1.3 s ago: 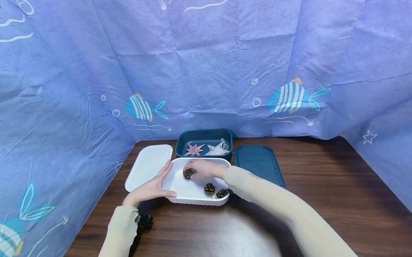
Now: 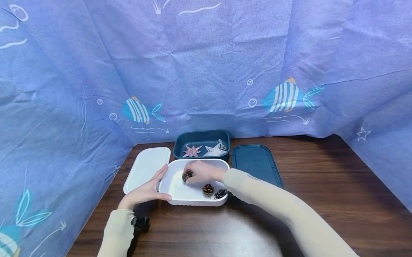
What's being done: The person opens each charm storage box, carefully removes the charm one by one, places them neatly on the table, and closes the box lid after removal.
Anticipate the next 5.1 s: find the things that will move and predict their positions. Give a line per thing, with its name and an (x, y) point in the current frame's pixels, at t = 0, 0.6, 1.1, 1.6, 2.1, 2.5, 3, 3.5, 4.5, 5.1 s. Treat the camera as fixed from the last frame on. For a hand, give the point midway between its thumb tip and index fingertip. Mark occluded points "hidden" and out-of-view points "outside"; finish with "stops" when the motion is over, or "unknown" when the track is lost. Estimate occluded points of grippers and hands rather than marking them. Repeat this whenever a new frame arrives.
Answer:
dark brown pine cone: (187, 176) (197, 154) (217, 138) (242, 125) (259, 120) (269, 126) (276, 132) (279, 139) (278, 146) (277, 149)
right hand: (184, 180) (192, 159) (213, 140) (239, 125) (258, 121) (269, 125) (276, 129) (281, 135) (281, 143) (280, 143)

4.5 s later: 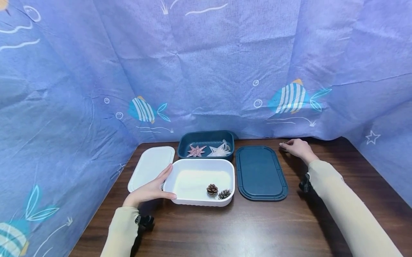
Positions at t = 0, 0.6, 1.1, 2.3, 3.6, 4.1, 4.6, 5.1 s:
right hand: (286, 144) (285, 144) (285, 144) (277, 132) (213, 141) (202, 163) (205, 183) (209, 192)

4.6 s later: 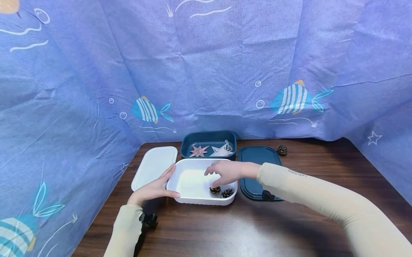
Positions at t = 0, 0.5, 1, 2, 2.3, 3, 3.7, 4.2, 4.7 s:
golden brown pine cone: (214, 188) (214, 188) (213, 188) (209, 178) (222, 153) (270, 132) (297, 138) (296, 147) (291, 155)
right hand: (208, 182) (212, 191) (211, 194) (207, 184) (219, 157) (270, 130) (299, 136) (297, 147) (291, 155)

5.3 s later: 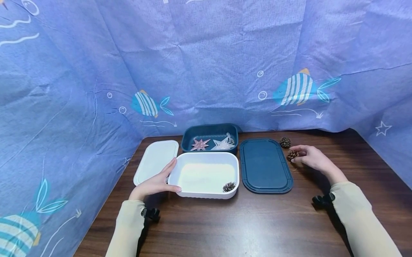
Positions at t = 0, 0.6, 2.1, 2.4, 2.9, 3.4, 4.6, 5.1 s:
right hand: (292, 155) (291, 155) (293, 152) (294, 149) (286, 134) (264, 125) (222, 156) (220, 178)

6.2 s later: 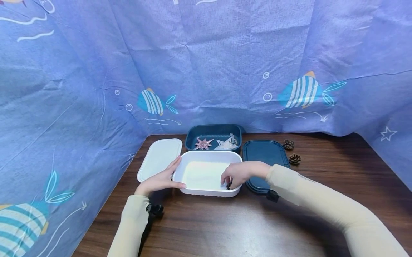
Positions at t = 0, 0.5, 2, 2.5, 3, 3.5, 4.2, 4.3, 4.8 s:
white-tipped pine cone: (229, 184) (227, 183) (221, 185) (217, 179) (224, 160) (244, 144) (285, 135) (290, 135) (307, 143)
right hand: (227, 188) (225, 189) (222, 189) (215, 183) (221, 164) (243, 147) (284, 136) (290, 136) (307, 145)

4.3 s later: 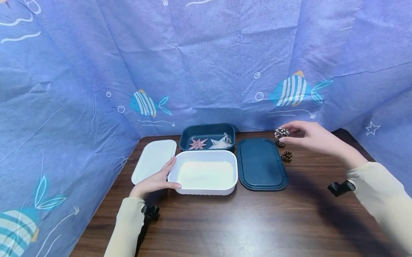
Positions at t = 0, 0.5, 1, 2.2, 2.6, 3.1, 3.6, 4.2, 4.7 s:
white-tipped pine cone: (281, 133) (297, 140) (302, 151) (296, 171) (295, 172) (296, 171) (293, 172) stops
right hand: (281, 134) (298, 142) (304, 153) (296, 171) stops

